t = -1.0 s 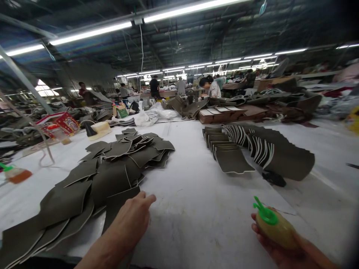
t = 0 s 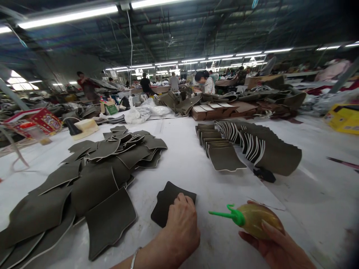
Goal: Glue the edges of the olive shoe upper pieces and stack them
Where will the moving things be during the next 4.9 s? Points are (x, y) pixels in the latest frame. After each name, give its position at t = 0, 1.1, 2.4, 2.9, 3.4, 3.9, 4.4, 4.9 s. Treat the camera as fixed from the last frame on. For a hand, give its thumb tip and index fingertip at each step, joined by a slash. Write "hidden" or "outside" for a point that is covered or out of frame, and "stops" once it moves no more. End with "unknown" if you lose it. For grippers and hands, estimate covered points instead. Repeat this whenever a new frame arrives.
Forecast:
glue bottle with green nozzle: (257, 220) (233, 210) (231, 214) (231, 214) (229, 226) (229, 227) (235, 212) (233, 222)
left hand: (191, 229)/(188, 209) (185, 210)/(195, 198) (187, 209)/(195, 200) (187, 209)/(195, 200) (187, 211)/(194, 200) (188, 211)/(194, 200) (187, 208)/(195, 200) (187, 209)/(196, 199)
right hand: (263, 216)/(254, 204) (227, 212)/(234, 193) (225, 212)/(229, 195) (226, 218)/(229, 201) (225, 231)/(227, 211) (227, 229)/(230, 210) (230, 219)/(235, 201) (230, 219)/(234, 203)

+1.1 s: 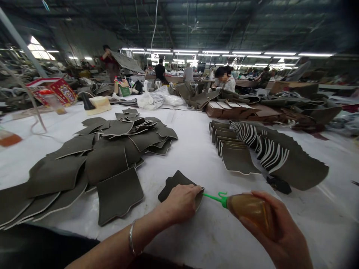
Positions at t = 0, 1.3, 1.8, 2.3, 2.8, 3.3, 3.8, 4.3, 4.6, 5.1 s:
glue bottle with green nozzle: (250, 211) (245, 215) (245, 215) (241, 226) (242, 227) (249, 214) (246, 223) (251, 215) stops
right hand: (244, 213)/(252, 196) (240, 212)/(245, 197) (240, 218)/(244, 202) (237, 230)/(240, 212) (239, 228)/(243, 211) (243, 220)/(250, 204) (243, 220)/(249, 205) (245, 219)/(253, 205) stops

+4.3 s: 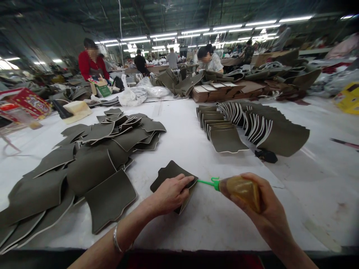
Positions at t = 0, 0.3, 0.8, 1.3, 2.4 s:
glue bottle with green nozzle: (239, 191) (239, 195) (238, 193) (239, 201) (229, 219)
right hand: (234, 197)/(240, 181) (235, 198)/(241, 183) (235, 197)/(242, 182) (236, 201)/(241, 185) (227, 217)/(230, 196)

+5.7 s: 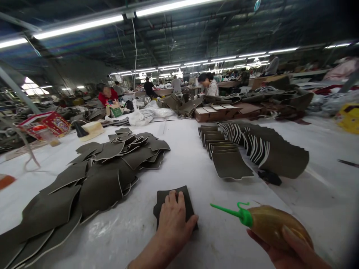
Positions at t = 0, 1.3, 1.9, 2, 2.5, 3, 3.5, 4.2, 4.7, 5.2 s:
glue bottle with green nozzle: (275, 227) (225, 211) (226, 211) (226, 210) (227, 210) (226, 224) (225, 227) (228, 234) (226, 240) (228, 213)
olive shoe upper pieces: (174, 209) (168, 202) (168, 203) (169, 202) (169, 203) (169, 204) stops
left hand: (192, 217)/(181, 194) (183, 207)/(191, 196) (185, 210)/(192, 200) (185, 211)/(192, 200) (183, 210)/(191, 199) stops
right hand: (281, 228)/(274, 214) (217, 215)/(223, 196) (219, 212)/(224, 195) (220, 210)/(224, 194) (221, 212)/(225, 195) (222, 222)/(225, 203) (221, 231)/(224, 210) (223, 238)/(225, 213) (223, 243)/(224, 216) (223, 218)/(227, 200)

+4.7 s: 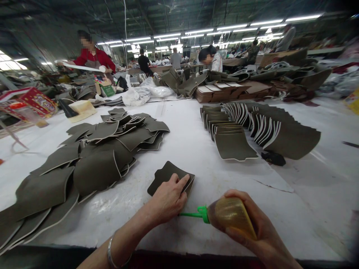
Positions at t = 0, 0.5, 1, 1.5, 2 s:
glue bottle with green nozzle: (229, 217) (232, 192) (234, 188) (233, 197) (234, 190)
right hand: (226, 220)/(227, 195) (226, 197)/(231, 179) (229, 194)/(235, 177) (229, 198)/(234, 179) (231, 195)/(237, 178)

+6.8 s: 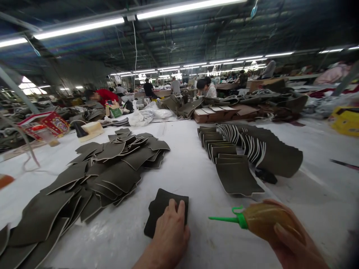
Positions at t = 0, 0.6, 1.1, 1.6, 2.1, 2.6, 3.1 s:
glue bottle with green nozzle: (269, 223) (236, 211) (236, 211) (221, 210) (217, 206) (219, 210) (220, 213)
left hand: (183, 226)/(183, 204) (178, 222)/(179, 207) (181, 222)/(182, 211) (176, 209)/(185, 208) (178, 211)/(187, 204) (179, 214)/(187, 204) (179, 215)/(186, 204)
right hand: (272, 221)/(267, 203) (232, 210)/(240, 193) (229, 213)/(239, 194) (213, 215)/(222, 192) (210, 211)/(216, 190) (214, 212)/(219, 193) (216, 212)/(221, 196)

